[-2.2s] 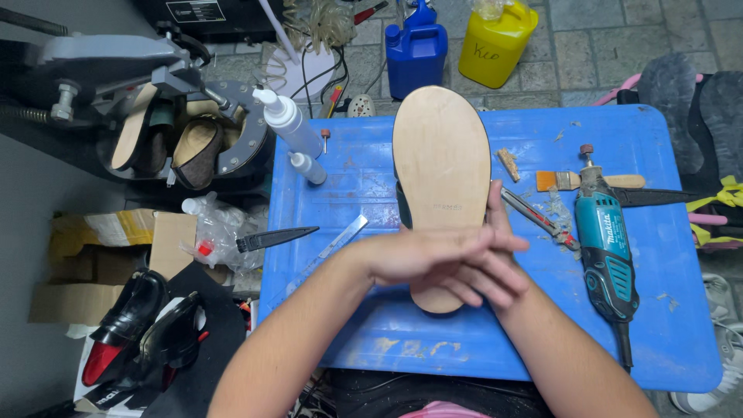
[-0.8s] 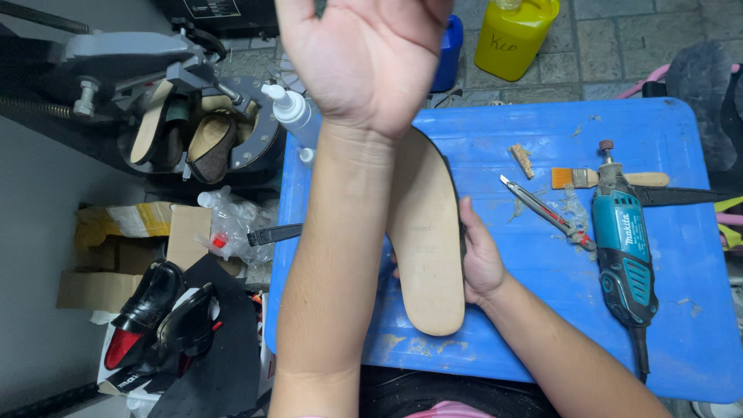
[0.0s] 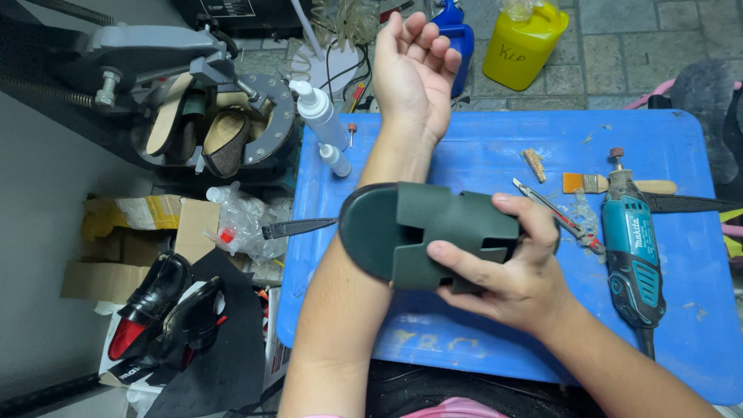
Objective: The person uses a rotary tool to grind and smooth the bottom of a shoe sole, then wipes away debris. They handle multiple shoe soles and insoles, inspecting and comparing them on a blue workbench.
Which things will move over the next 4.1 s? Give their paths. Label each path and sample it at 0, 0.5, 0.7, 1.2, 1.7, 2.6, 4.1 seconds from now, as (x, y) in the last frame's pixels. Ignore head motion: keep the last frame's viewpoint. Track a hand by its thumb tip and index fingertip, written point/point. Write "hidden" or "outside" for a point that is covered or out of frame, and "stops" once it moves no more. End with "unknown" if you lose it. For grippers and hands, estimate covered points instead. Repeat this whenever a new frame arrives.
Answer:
dark green slide sandal with tan sole: (441, 236) (431, 256) (475, 228) (309, 259) (412, 244) (478, 238) (201, 85)
left hand: (390, 17)/(417, 19) (390, 21)/(416, 24) (334, 7)/(358, 11) (448, 77)/(469, 80) (398, 47)/(422, 49) (411, 292)/(413, 288) (220, 122)/(197, 115)
right hand: (443, 287)/(439, 258) (433, 305)/(432, 279) (480, 271)/(474, 248) (338, 310)/(341, 279) (414, 294)/(413, 258) (547, 228)/(448, 203) (308, 270)/(288, 261)

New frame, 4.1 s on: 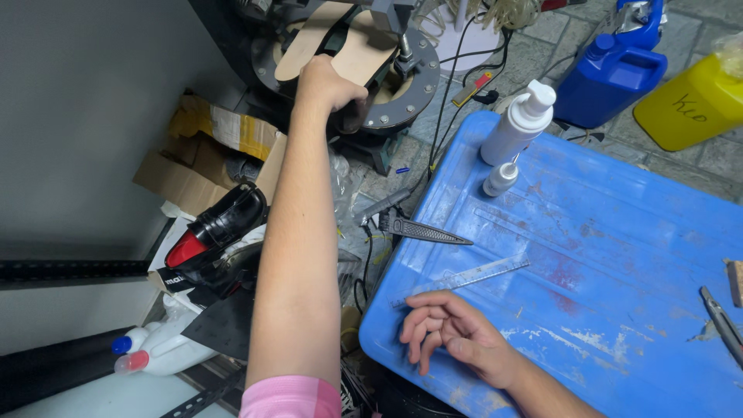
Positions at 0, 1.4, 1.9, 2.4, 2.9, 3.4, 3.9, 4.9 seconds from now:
dark green slide sandal with tan sole: (362, 52) (374, 89) stops
dark green slide sandal with tan sole: (311, 42) (275, 49) (246, 153) outside outside outside outside outside
left hand: (361, 99)/(337, 79) (281, 66)/(218, 60) (257, 192)/(185, 191) outside/(518, 372) (702, 415)/(701, 404) outside outside outside
right hand: (455, 342)/(409, 302) (450, 350)/(405, 310) (450, 395)/(409, 346) outside/(635, 370) outside outside outside outside

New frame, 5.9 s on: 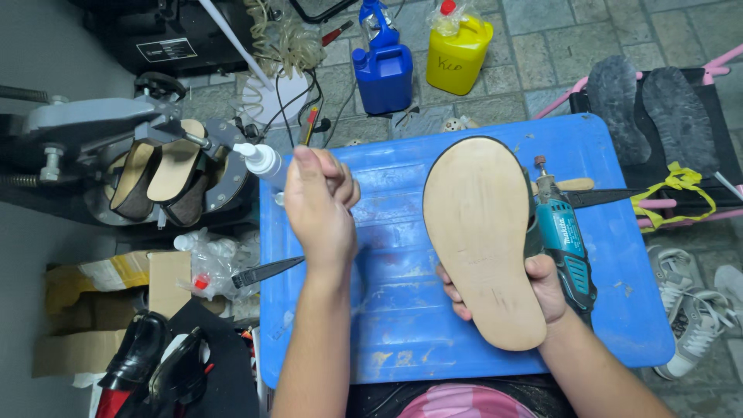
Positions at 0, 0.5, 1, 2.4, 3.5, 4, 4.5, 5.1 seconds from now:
dark green slide sandal with tan sole: (483, 238) (488, 241) (477, 249) (456, 257) (441, 235) (436, 241) (417, 240) (448, 270)
left hand: (297, 151)/(326, 168) (396, 259)/(398, 247) (530, 361)/(480, 234) (554, 262)/(473, 164) (535, 309)/(496, 189) (498, 223)/(448, 142) (535, 308)/(553, 211) (332, 144)/(350, 164)
right hand: (536, 261)/(446, 242) (538, 252)/(449, 251) (518, 266)/(466, 240) (498, 252)/(440, 235) (496, 248)/(452, 224) (471, 231)/(415, 229) (489, 247)/(426, 231) (490, 264)/(416, 281)

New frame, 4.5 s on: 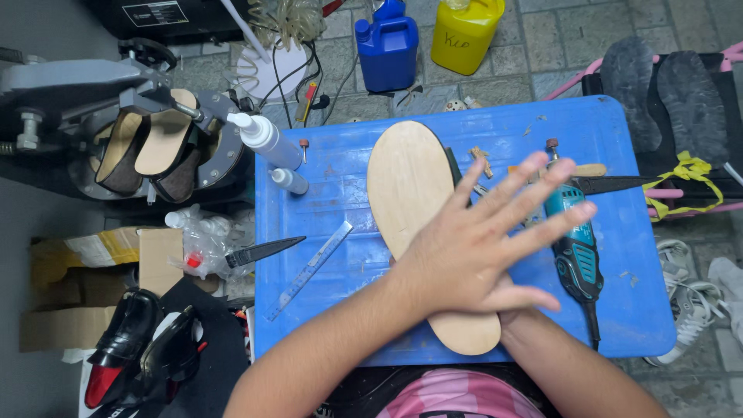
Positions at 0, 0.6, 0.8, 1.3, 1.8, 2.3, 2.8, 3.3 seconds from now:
dark green slide sandal with tan sole: (430, 232) (461, 265) (468, 268) (488, 308) (509, 325) (526, 315) (409, 304) (109, 254)
left hand: (555, 309)/(583, 209) (348, 126)/(365, 149) (390, 228)/(396, 197) (441, 298)/(425, 259) (454, 313)/(447, 271) (461, 317)/(456, 276) (421, 390)/(365, 303) (156, 309)/(92, 287)
right hand: (505, 243)/(438, 223) (508, 261)/(427, 274) (525, 278)/(433, 287) (545, 312)/(457, 318) (567, 346)/(492, 315) (570, 362)/(505, 294) (431, 353)/(400, 322) (316, 350)/(290, 319)

